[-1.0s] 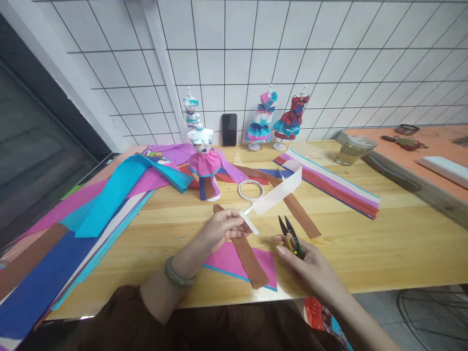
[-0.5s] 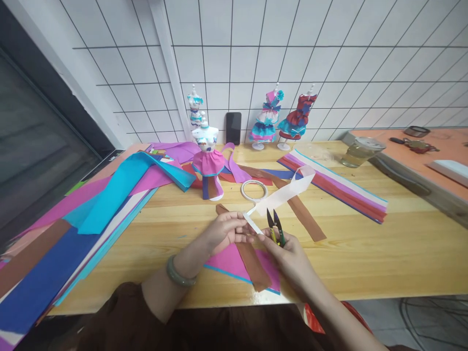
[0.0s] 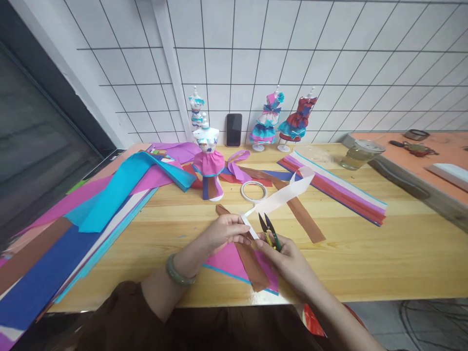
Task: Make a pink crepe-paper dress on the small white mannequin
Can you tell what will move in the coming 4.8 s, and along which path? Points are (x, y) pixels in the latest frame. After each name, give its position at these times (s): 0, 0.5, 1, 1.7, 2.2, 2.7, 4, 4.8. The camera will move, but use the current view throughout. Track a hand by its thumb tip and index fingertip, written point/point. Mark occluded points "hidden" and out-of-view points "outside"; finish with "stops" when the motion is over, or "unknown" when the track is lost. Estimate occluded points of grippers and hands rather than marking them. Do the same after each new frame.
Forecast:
black and yellow thread snips: (270, 233) (272, 247) (266, 254) (270, 252) (274, 233) (263, 226) (265, 246) (262, 242)
left hand: (255, 228)/(251, 231) (256, 236)/(252, 239) (256, 241)/(252, 243) (249, 222)/(244, 225) (246, 214)/(243, 218) (248, 220)/(246, 223) (254, 223)/(248, 230) (260, 227)/(253, 234)
right hand: (256, 239)/(254, 245) (272, 242)/(274, 262) (265, 249)/(279, 269) (275, 250)/(285, 266) (277, 233)/(271, 249) (267, 231)/(263, 243) (267, 243)/(259, 258) (267, 243)/(259, 261)

